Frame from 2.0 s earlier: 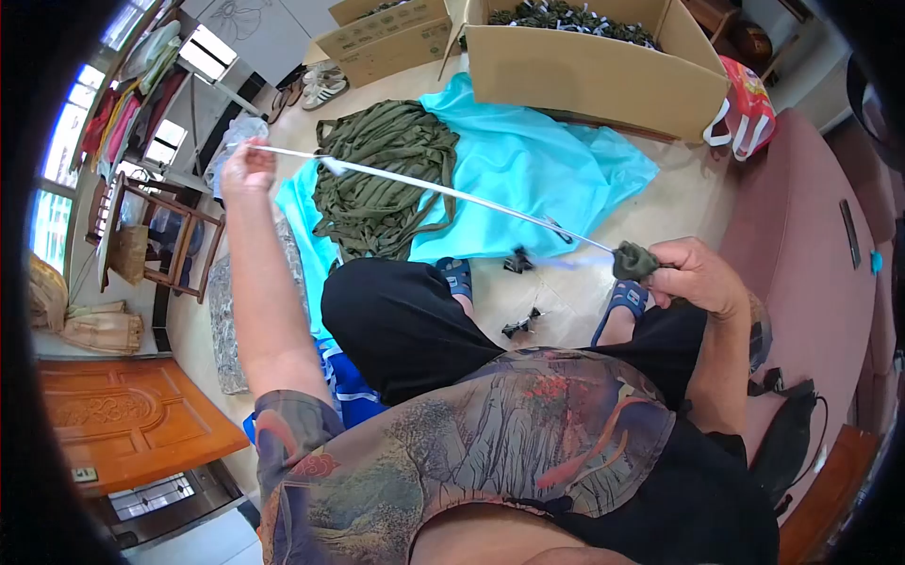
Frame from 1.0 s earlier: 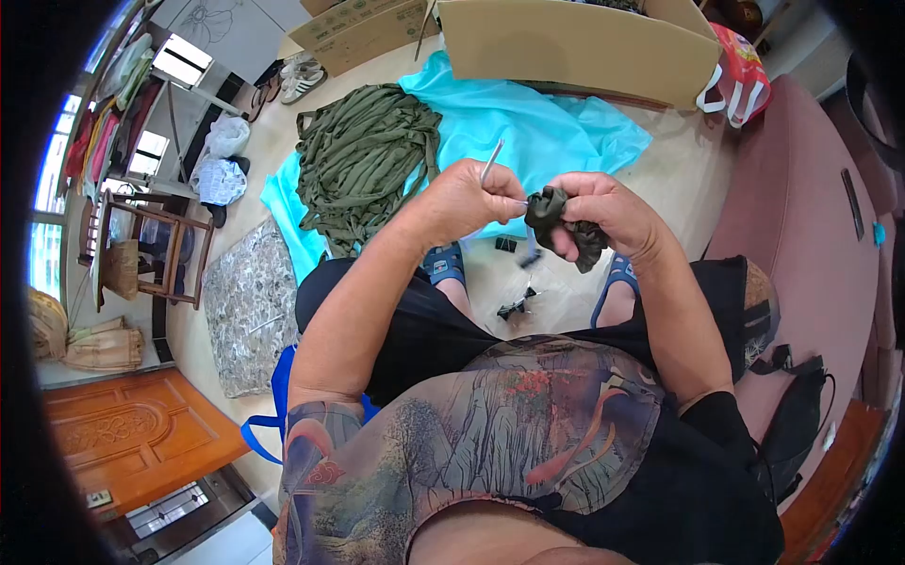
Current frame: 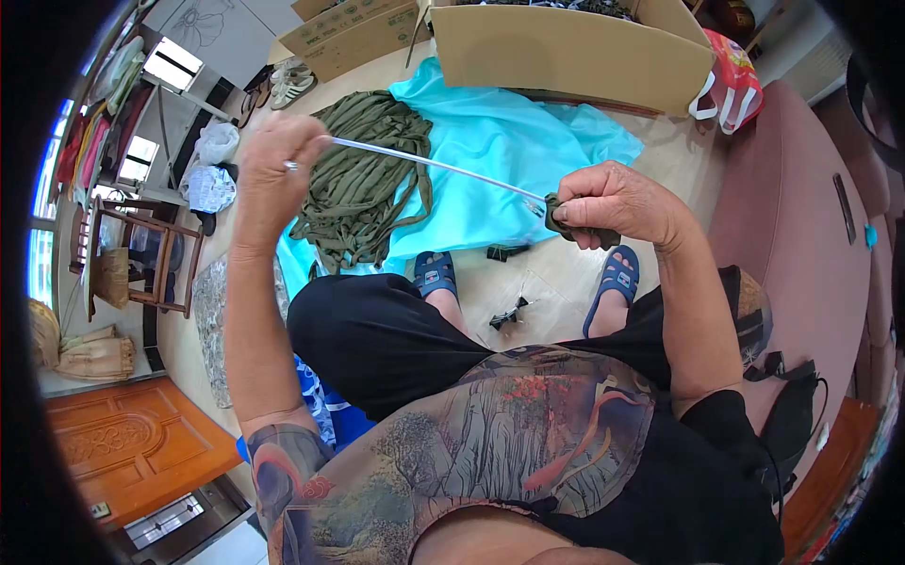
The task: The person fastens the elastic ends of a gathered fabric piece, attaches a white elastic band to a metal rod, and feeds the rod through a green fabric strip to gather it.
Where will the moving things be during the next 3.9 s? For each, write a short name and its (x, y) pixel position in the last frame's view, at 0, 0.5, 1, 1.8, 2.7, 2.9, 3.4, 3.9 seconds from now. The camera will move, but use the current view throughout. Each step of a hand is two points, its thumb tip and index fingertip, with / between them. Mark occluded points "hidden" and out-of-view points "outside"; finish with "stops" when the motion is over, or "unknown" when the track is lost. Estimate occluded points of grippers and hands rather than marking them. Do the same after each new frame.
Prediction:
gathered green fabric piece: (568, 220) (581, 238) (552, 226) (573, 213) (540, 215) (529, 203) (522, 224) (535, 187)
thin metal rod: (291, 167) (332, 180) (508, 204) (437, 152) (486, 188) (466, 182) (385, 162) (466, 163)
white elastic band: (438, 165) (440, 196) (506, 249) (503, 178) (497, 250) (482, 234) (426, 178) (415, 253)
black binder clip: (515, 250) (547, 256) (505, 266) (511, 276) (515, 249) (508, 256) (493, 268) (504, 245)
left hand: (325, 139)/(318, 136) (346, 183)/(341, 179) (520, 232)/(521, 220) (463, 161)/(456, 163) (524, 143)/(527, 162) (499, 122)/(501, 139) (378, 78)/(389, 99) (502, 186)/(493, 171)
right hand: (562, 211)/(571, 227) (566, 223)/(573, 236) (524, 196)/(533, 221) (583, 231)/(578, 221) (515, 215)/(520, 212) (518, 213)/(520, 209) (510, 230)/(513, 226) (534, 212)/(534, 169)

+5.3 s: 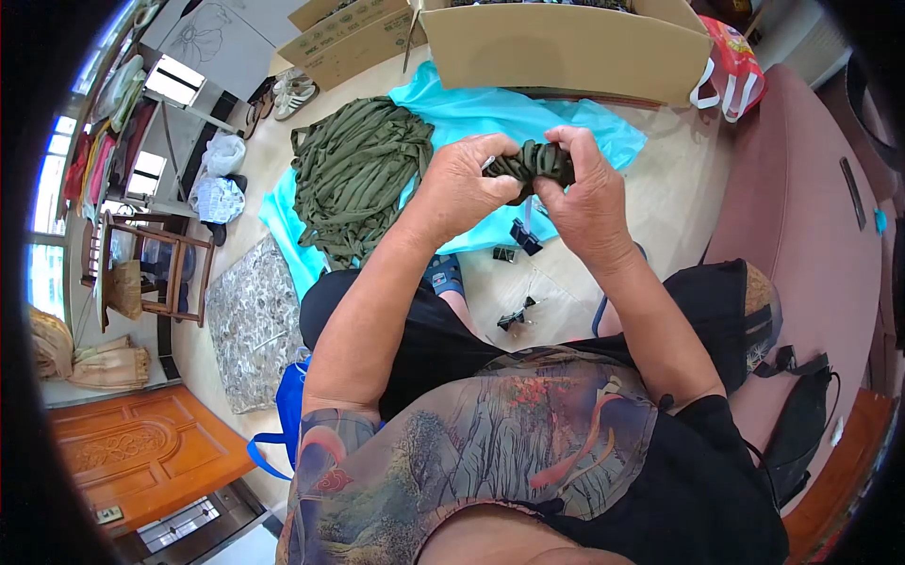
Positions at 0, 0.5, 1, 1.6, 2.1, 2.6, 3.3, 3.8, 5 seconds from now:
gathered green fabric piece: (532, 165) (521, 144) (506, 155) (470, 152) (525, 188) (547, 181) (527, 205) (517, 209) (586, 223)
thin metal rod: (489, 164) (479, 147) (458, 161) (448, 186) (491, 194) (484, 172) (499, 182) (489, 175) (385, 173)
white elastic band: (532, 209) (526, 197) (464, 217) (489, 219) (470, 236) hidden hidden hidden (487, 187)
black binder clip: (526, 237) (524, 210) (493, 219) (484, 206) (506, 238) (511, 227) (552, 222) hidden (560, 212)
left hand: (511, 184)/(518, 168) (502, 149)/(494, 148) (496, 149)/(495, 150) (442, 115)/(448, 113) (533, 181)/(527, 163) (515, 195)/(509, 181) (529, 188)/(519, 179) (524, 185)/(517, 182) (410, 185)/(402, 185)
right hand: (542, 175)/(556, 135) (554, 156)/(560, 151) (526, 175)/(533, 130) (527, 209)/(515, 212) (546, 182)/(544, 149) (572, 175)/(566, 145) (558, 172)/(560, 157) (526, 219)/(533, 177) (585, 201)/(590, 202)

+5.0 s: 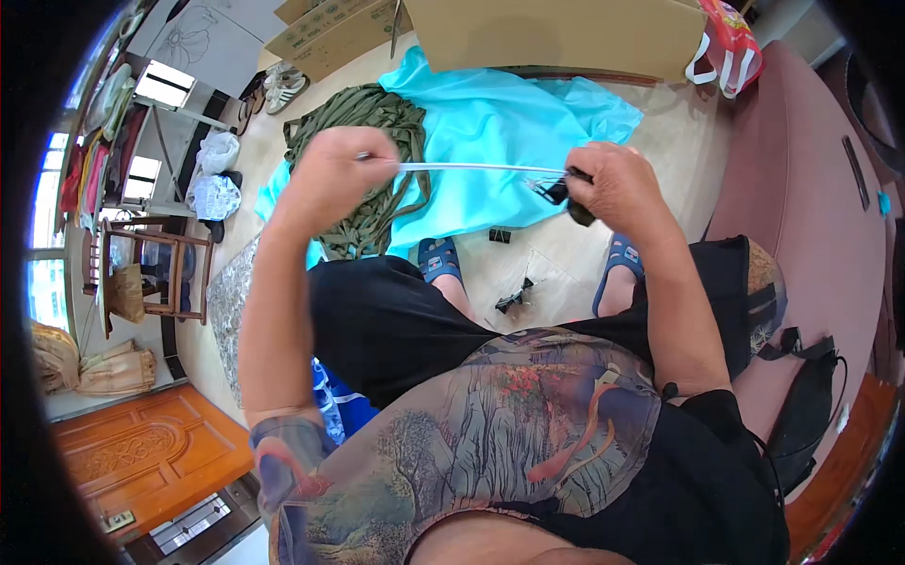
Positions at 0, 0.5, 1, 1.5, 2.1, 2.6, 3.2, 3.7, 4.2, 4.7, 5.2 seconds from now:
gathered green fabric piece: (580, 201) (542, 215) (530, 197) (521, 192) (511, 187) (511, 187) (511, 187) (511, 187) (511, 187) (511, 187) hidden
thin metal rod: (363, 157) (392, 152) (381, 165) (430, 173) (449, 158) (453, 153) (430, 187) (430, 192) (438, 178) (452, 194) (455, 197)
white elastic band: (474, 167) (476, 166) (440, 149) (472, 187) (491, 190) (491, 190) (491, 190) (491, 190) (459, 178) (435, 172) (435, 172)
black binder clip: (553, 191) (509, 220) (514, 197) (519, 179) stops
long green fabric strip: hidden hidden hidden hidden hidden (376, 144) (368, 183) (367, 184) (401, 172) (417, 190) (416, 185)
left hand: (390, 168)/(382, 168) (432, 164)/(433, 167) (355, 107)/(373, 100) (404, 150)/(414, 145) (375, 140)/(381, 142) (374, 145)/(378, 141) (381, 188)/(388, 183) (384, 188)/(394, 181) (430, 183)/(438, 177) (394, 183)/(403, 183) (403, 183)/(412, 186)
right hand: (574, 176)/(580, 177) (521, 208)/(527, 193) (501, 175)/(507, 168) (450, 176)/(450, 181) (480, 168)/(478, 171) (484, 164)/(481, 166) (460, 185)/(458, 185) (462, 187)/(460, 183) (445, 181)/(441, 171) (455, 198)/(450, 190) (455, 192)/(446, 185)

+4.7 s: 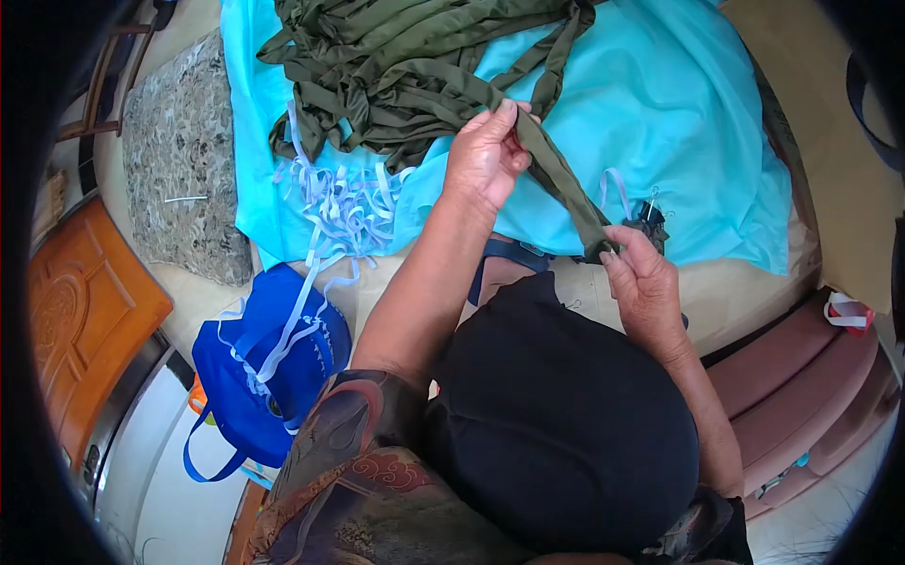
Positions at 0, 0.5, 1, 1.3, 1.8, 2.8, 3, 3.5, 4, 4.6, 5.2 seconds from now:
thin metal rod: (608, 244) (609, 259) (612, 253) (616, 235) (621, 203) hidden hidden hidden hidden hidden hidden
white elastic band: (615, 188) (615, 188) (615, 188) (615, 188) (642, 231) (614, 236) (617, 233) hidden hidden hidden hidden
long green fabric strip: (549, 162) (554, 152) (582, 157) (578, 161) (601, 135) (606, 150) (602, 152) (589, 156) (617, 171) (635, 212) (631, 224)
left hand: (507, 100)/(522, 109) (530, 122)/(538, 137) (598, 180)/(593, 196) (543, 102)/(546, 122) (595, 119)/(582, 131) (612, 131)/(594, 145) (601, 122)/(583, 134) (463, 23)/(471, 31) (611, 139)/(604, 153) (626, 182)/(617, 199) (636, 219)/(624, 228)
right hand: (607, 258)/(609, 232) (614, 250)/(607, 216) (616, 247)/(617, 205) (609, 255)/(611, 214) (652, 211)/(653, 192) (623, 209)/(639, 210) (632, 208)/(645, 212) (672, 282)/(681, 288) (643, 236)/(643, 222) (646, 264)/(649, 232) (635, 257)/(640, 211)

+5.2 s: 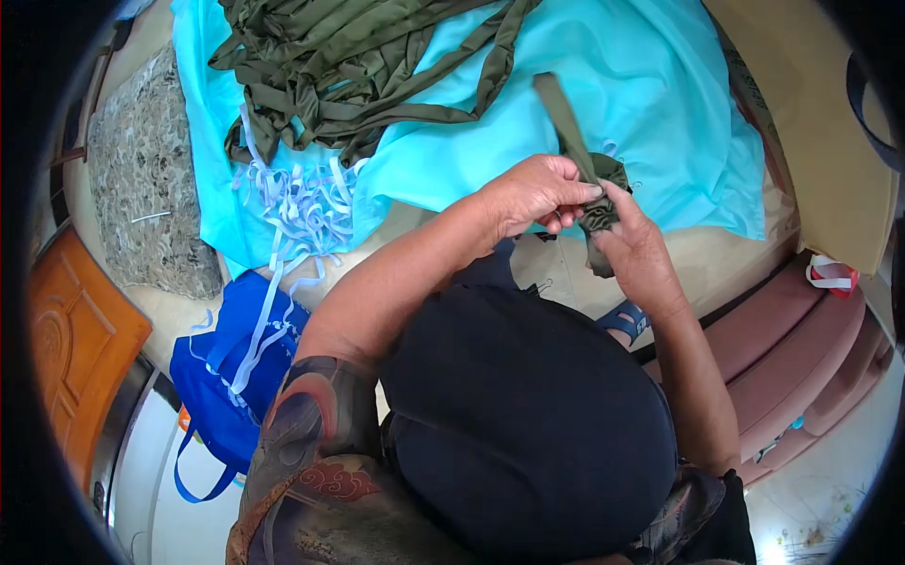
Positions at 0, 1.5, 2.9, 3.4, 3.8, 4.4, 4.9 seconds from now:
white elastic band: hidden (554, 54) (541, 56) (545, 58) (540, 60) stops
long green fabric strip: (594, 195) (567, 209) (576, 203) (575, 197) (565, 195) stops
left hand: (599, 190)/(587, 200) (535, 140)/(536, 158) (578, 185)/(569, 190) (538, 104)/(538, 122) (522, 110)/(531, 119) (519, 113)/(538, 114) (527, 116)/(531, 110)
right hand: (601, 229)/(603, 181) (566, 246)/(565, 221) (580, 238)/(580, 188) (583, 242)/(581, 195) (573, 250)/(574, 199) stops

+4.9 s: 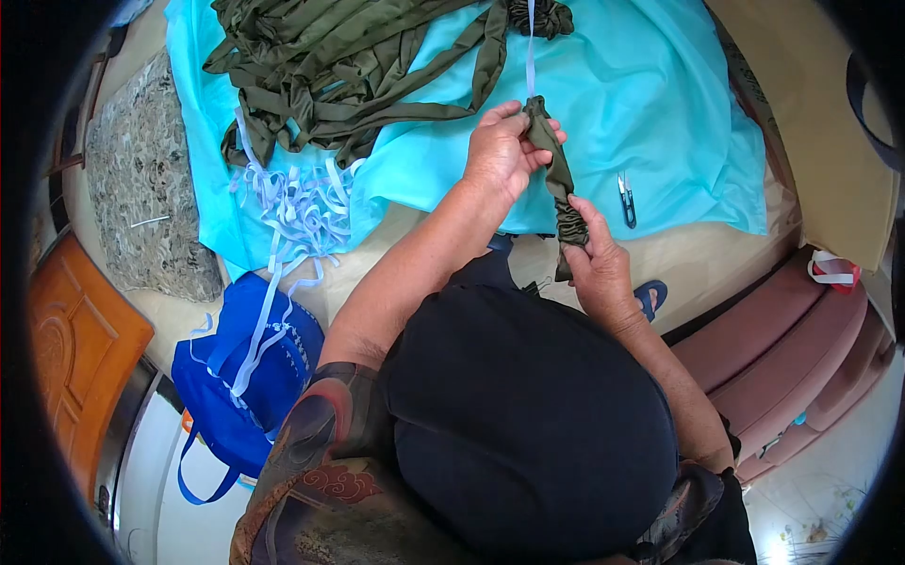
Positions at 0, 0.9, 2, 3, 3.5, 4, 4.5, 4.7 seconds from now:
thin metal rod: hidden hidden (541, 86) (496, 65) (479, 54) (415, 39) (452, 34) (397, 46)
white elastic band: (530, 56) (527, 57) (550, 62) (534, 54) (526, 45) (499, 31) (513, 33) (492, 35)
long green fabric strip: (564, 195) (565, 195) (574, 168) (557, 141) (546, 124) (543, 113) (540, 105) (541, 117)
left hand: (523, 114)/(527, 107) (518, 103)/(528, 108) (555, 122)/(558, 126) (533, 88)/(530, 103) (513, 76)/(518, 87) (448, 44)/(460, 52) (481, 46)/(491, 56) (402, 36)/(416, 41)
right hand: (569, 249)/(574, 200) (574, 252)/(575, 204) (576, 209)/(580, 163) (558, 175)/(564, 134) (555, 167)/(568, 166) (596, 195)/(608, 167) (559, 157)/(581, 161) (605, 192)/(623, 190)

